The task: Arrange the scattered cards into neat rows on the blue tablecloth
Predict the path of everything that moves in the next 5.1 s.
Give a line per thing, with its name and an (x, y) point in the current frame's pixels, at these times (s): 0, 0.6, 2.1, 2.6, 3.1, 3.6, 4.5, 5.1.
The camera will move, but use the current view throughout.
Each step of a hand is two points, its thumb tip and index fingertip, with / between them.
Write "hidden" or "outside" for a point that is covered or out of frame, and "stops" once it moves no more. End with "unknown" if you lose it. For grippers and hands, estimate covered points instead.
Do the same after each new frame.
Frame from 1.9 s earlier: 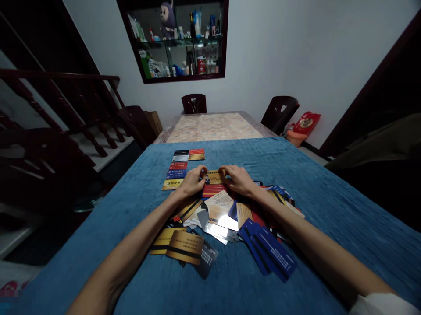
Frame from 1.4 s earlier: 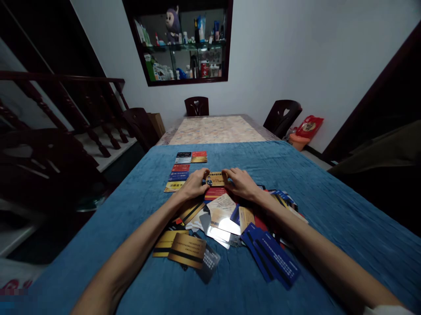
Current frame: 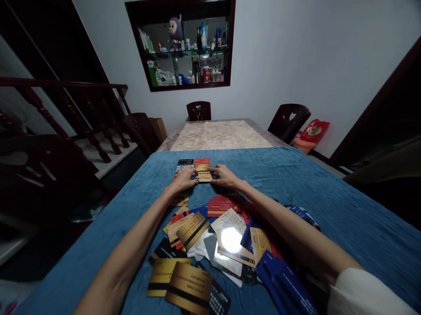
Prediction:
red card: (219, 205) (219, 205) (219, 205) (221, 201) (220, 199) (219, 199) stops
left hand: (196, 182)/(197, 177) (196, 181)/(198, 179) (214, 204)/(217, 203) (219, 214)/(220, 212) (217, 208)/(217, 205) (217, 207)/(215, 208) (206, 198)/(216, 196) (204, 197)/(215, 193)
right hand: (210, 181)/(209, 175) (209, 179)/(210, 177) (217, 194)/(213, 186) (225, 207)/(220, 194) (222, 209)/(221, 201) (223, 209)/(223, 202) (230, 195)/(226, 197) (233, 196)/(223, 190)

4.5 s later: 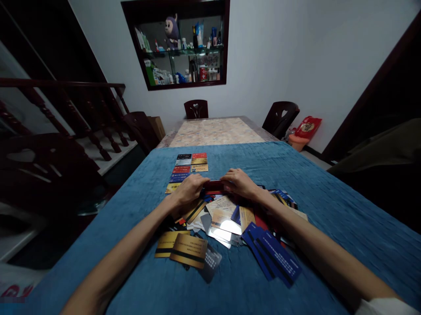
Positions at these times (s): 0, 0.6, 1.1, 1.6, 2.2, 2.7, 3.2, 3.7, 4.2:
red card: (213, 186) (213, 185) (214, 184) (215, 184) (214, 183) (205, 177) (187, 167) (181, 167) (181, 169)
left hand: (202, 185)/(211, 184) (201, 184)/(210, 181) (201, 186)/(210, 179) (203, 186)/(210, 180) (203, 186)/(210, 176) (195, 184)/(203, 171) (178, 173)/(184, 163) (173, 172)/(179, 166) (174, 172)/(178, 171)
right hand: (223, 183)/(220, 185) (226, 184)/(217, 179) (226, 182)/(218, 177) (225, 185)/(218, 178) (223, 186)/(218, 175) (215, 183)/(212, 171) (194, 173)/(194, 163) (188, 170)/(187, 164) (188, 171)/(188, 169)

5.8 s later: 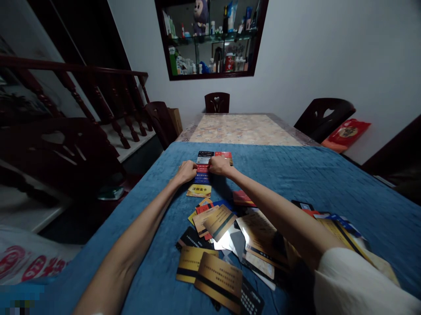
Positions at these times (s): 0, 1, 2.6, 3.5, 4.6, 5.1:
red card: (242, 197) (242, 197) (242, 197) (242, 197) (250, 196) (250, 195)
left hand: (195, 171)/(199, 172) (193, 172)/(198, 174) (193, 173)/(199, 171) (205, 184)/(205, 178) (245, 206)/(240, 199) (241, 204)/(239, 203)
right hand: (211, 168)/(210, 166) (213, 171)/(210, 170) (213, 171)/(210, 167) (242, 182)/(237, 179) (259, 201)/(256, 197) (263, 204)/(257, 200)

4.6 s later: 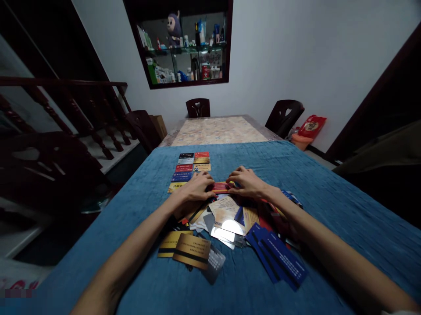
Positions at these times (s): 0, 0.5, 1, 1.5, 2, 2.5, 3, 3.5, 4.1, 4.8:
red card: (220, 186) (220, 186) (219, 188) (217, 184) (218, 182) (218, 179) (219, 177) (218, 176) (197, 163) (184, 164)
left hand: (217, 195)/(214, 191) (214, 194)/(213, 194) (210, 189)/(214, 191) (207, 183)/(213, 185) (205, 185)/(216, 177) (205, 181)/(212, 176) (207, 179)/(214, 173) (208, 180)/(214, 169) (187, 171)/(193, 160) (177, 171)/(181, 165)
right hand: (228, 190)/(226, 187) (232, 192)/(228, 190) (230, 188)/(224, 188) (229, 183)/(220, 179) (229, 181)/(221, 176) (226, 184)/(220, 173) (227, 181)/(223, 170) (228, 179)/(223, 168) (206, 171)/(204, 162) (192, 168)/(191, 164)

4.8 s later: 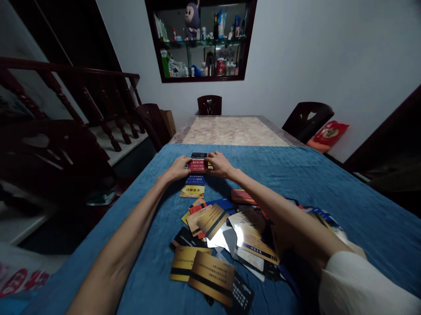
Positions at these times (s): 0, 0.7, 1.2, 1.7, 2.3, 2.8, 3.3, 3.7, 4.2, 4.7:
left hand: (189, 171)/(194, 164) (191, 172)/(194, 170) (189, 172)/(193, 172) (189, 171)/(193, 171) (187, 171)/(192, 170) (185, 172)/(191, 169) (197, 184)/(200, 183) (208, 209)/(207, 206) (217, 234)/(209, 223) (214, 233)/(211, 223)
right hand: (206, 169)/(205, 164) (204, 172)/(204, 168) (205, 172)/(204, 170) (205, 173)/(204, 172) (205, 172)/(204, 172) (210, 172)/(205, 168) (222, 190)/(219, 190) (221, 210)/(213, 201) (223, 224)/(212, 214) (223, 226)/(213, 217)

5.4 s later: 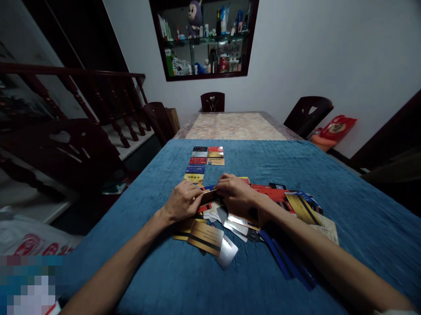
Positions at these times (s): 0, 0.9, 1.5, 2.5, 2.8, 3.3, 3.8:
gold card with black stripe: (208, 196) (205, 190) (203, 187) (209, 181) (212, 179) (216, 169) (215, 156)
left hand: (201, 194)/(203, 200) (197, 190)/(204, 185) (192, 190)/(203, 183) (198, 183)/(204, 177) (203, 186)/(207, 175) (205, 177)/(211, 165) (205, 161)/(211, 155)
right hand: (218, 192)/(213, 195) (217, 189)/(210, 182) (216, 190)/(210, 181) (221, 182)/(214, 174) (223, 181)/(216, 172) (226, 175)/(219, 165) (223, 160)/(220, 157)

